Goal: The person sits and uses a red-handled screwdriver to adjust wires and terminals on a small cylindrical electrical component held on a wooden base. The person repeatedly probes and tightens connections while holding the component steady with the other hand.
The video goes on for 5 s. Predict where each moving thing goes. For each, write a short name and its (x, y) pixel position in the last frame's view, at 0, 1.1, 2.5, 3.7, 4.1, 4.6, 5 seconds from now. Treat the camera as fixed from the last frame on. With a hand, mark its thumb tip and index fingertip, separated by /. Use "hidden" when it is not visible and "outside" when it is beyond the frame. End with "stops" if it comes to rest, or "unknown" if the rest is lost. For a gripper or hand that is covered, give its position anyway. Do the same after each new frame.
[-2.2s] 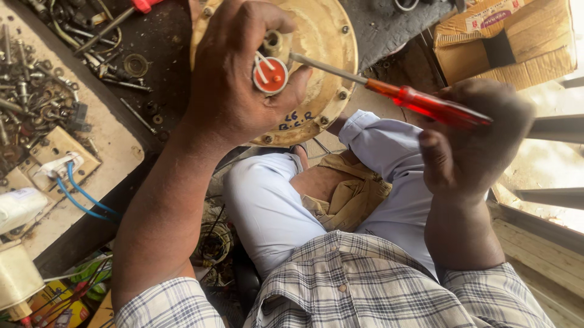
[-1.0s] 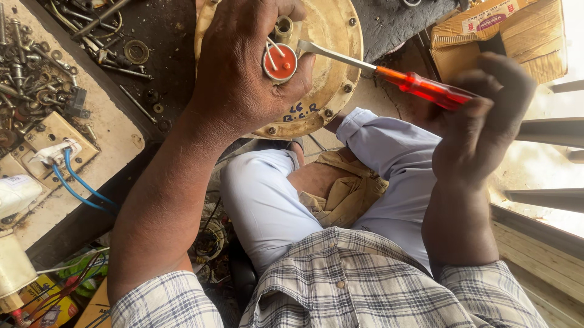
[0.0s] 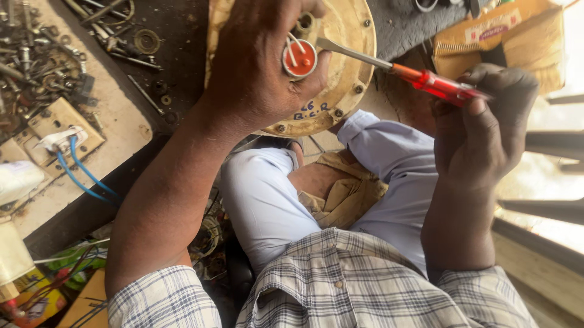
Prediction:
screwdriver with translucent red handle: (411, 74) (403, 53) (391, 62) (397, 56) outside outside outside
round cream fan motor with capacitor: (292, 56) (293, 44) (292, 45) (291, 45) (291, 46) (288, 46) (296, 38)
left hand: (318, 57)/(308, 18) (319, 42)/outside (322, 44)/outside (324, 38)/outside (327, 39)/outside (323, 57)/outside (326, 69)/outside
right hand: (478, 95)/(480, 90) (463, 84)/(482, 63) (457, 70)/(447, 58) (466, 72)/(457, 61) (459, 33)/(458, 9) (339, 19)/(340, 16) (352, 16)/outside

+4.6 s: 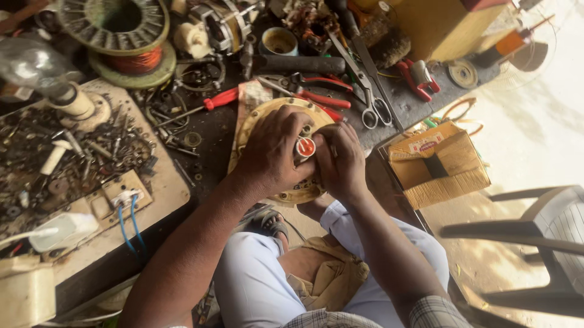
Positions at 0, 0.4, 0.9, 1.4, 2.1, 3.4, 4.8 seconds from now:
round cream fan motor with capacitor: (287, 151) (290, 147) (290, 146) (292, 144) (292, 148) (294, 131) (301, 135)
left hand: (310, 159)/(306, 122) (312, 166)/(312, 112) (318, 157)/(316, 112) (322, 158)/(319, 111) (315, 164)/(309, 110) (331, 139)/(325, 101) (337, 137)/(329, 95)
right hand: (319, 137)/(320, 135) (327, 136)/(326, 126) (320, 129)/(325, 126) (323, 127)/(328, 125) (352, 140)/(355, 136) (204, 177)/(189, 171) (168, 171)/(158, 160)

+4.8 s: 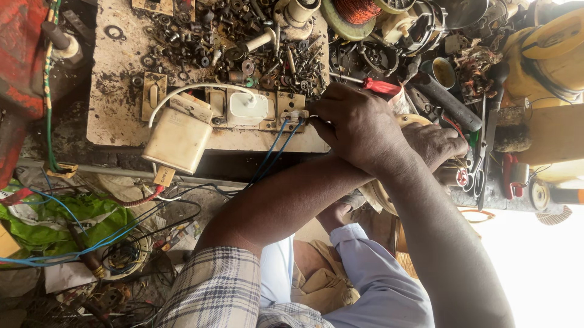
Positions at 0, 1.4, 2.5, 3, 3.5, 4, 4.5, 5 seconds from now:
round cream fan motor with capacitor: (409, 164) (411, 170) (436, 173) (431, 170) (433, 168) stops
left hand: (444, 187)/(461, 151) (422, 193)/(441, 154) (416, 200)/(438, 160) (414, 201)/(434, 161) (416, 201)/(441, 161) stops
right hand: (313, 122)/(310, 106) (432, 194)/(439, 191) (408, 190)/(438, 183) (417, 180)/(448, 173) (417, 179)/(448, 171) (419, 179)/(438, 172) stops

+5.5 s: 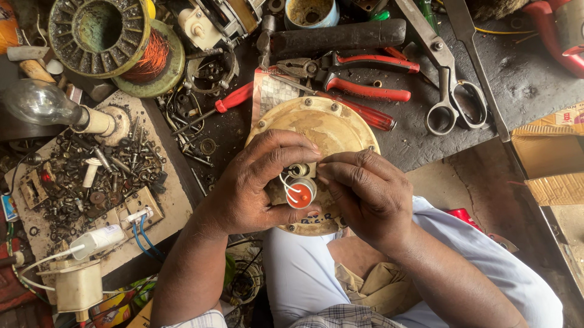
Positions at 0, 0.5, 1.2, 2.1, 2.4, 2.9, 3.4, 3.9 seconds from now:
round cream fan motor with capacitor: (313, 166) (313, 165) (303, 172) (302, 170) (305, 169) (303, 168) (289, 186) (291, 184)
left hand: (317, 216)/(317, 157) (317, 217)/(317, 158) (320, 222)/(319, 150) (341, 199)/(341, 137) (344, 198)/(339, 137) (343, 199)/(343, 130) (322, 219)/(320, 157) (324, 220)/(321, 155)
right hand: (324, 178)/(325, 169) (323, 178)/(324, 167) (335, 166)/(336, 158) (385, 135)/(383, 128) (373, 138)/(374, 130) (348, 150)/(350, 136) (351, 170)/(345, 159) (337, 168)/(343, 163)

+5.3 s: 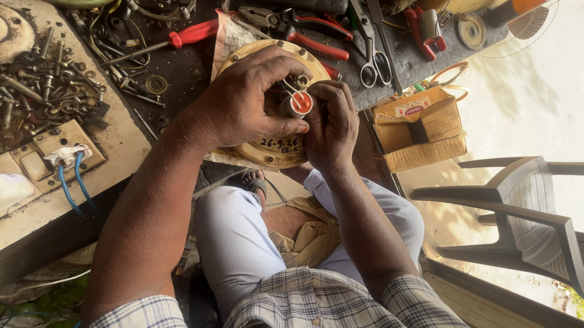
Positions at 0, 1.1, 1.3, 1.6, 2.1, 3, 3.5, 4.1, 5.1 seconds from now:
left hand: (307, 131)/(306, 72) (307, 132)/(306, 72) (307, 132)/(305, 70) (308, 133)/(308, 73) (307, 133)/(308, 74) (301, 123)/(301, 64) stops

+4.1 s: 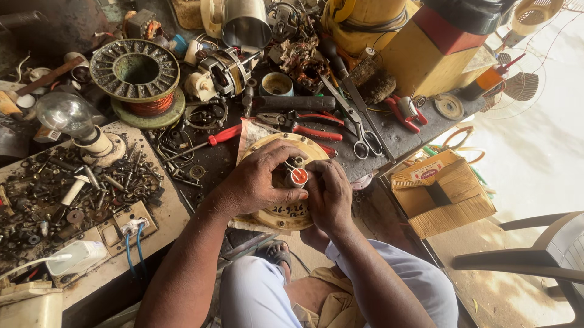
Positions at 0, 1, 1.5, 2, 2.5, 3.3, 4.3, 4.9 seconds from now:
screwdriver with translucent red handle: (318, 146) (318, 146) (318, 146) (318, 146) (318, 146) (318, 146) (314, 147) (330, 163)
right hand: (308, 175)/(310, 170) (307, 173)/(311, 169) (306, 176)/(310, 171) (309, 172)/(311, 171) (307, 177)/(310, 170) (307, 176)/(312, 169) (333, 155)/(334, 144) (353, 184)/(354, 166)

